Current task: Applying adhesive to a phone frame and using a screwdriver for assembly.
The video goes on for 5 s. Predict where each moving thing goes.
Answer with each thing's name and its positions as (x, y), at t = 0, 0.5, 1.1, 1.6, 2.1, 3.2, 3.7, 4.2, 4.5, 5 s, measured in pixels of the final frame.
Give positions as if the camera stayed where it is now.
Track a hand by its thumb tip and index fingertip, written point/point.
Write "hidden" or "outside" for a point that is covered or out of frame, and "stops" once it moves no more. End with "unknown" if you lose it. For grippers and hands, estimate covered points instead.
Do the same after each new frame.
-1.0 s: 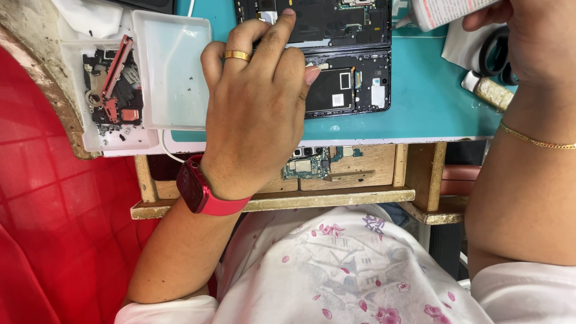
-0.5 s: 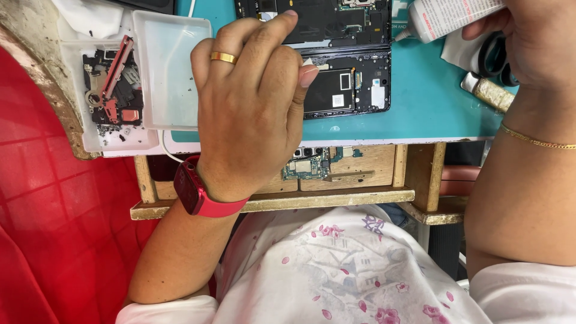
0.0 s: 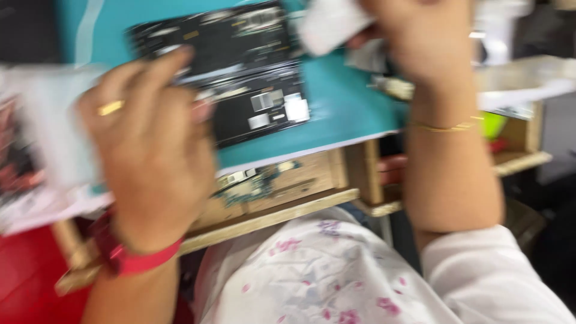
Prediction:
white adhesive tube: (333, 22) outside outside (320, 6) (289, 15) (226, 25) (271, 20) (390, 11) (362, 19) (336, 23)
small white cap with pin: hidden hidden (186, 64) (68, 95) (60, 94) (28, 99) (43, 99) (78, 97) (81, 95) (84, 95)
right hand: outside/(373, 6) outside outside outside/(311, 1) (258, 4)/(278, 13) (196, 9)/(223, 6) (250, 2)/(270, 2) outside (346, 5)/outside (313, 7)/outside

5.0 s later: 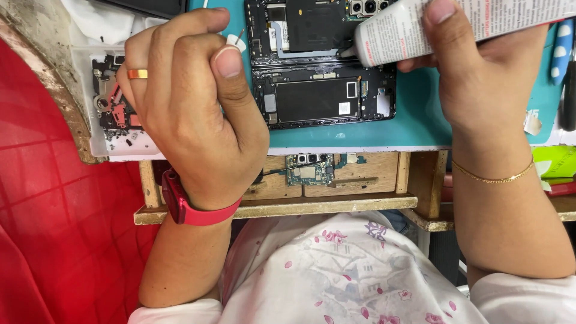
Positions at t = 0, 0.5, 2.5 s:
white adhesive tube: (455, 22) (482, 24) (326, 191)
left hand: (220, 57)/(231, 60) (221, 58)/(230, 58) (351, 230)/(357, 204)
right hand: (437, 1)/outside (472, 0)/(483, 0) outside

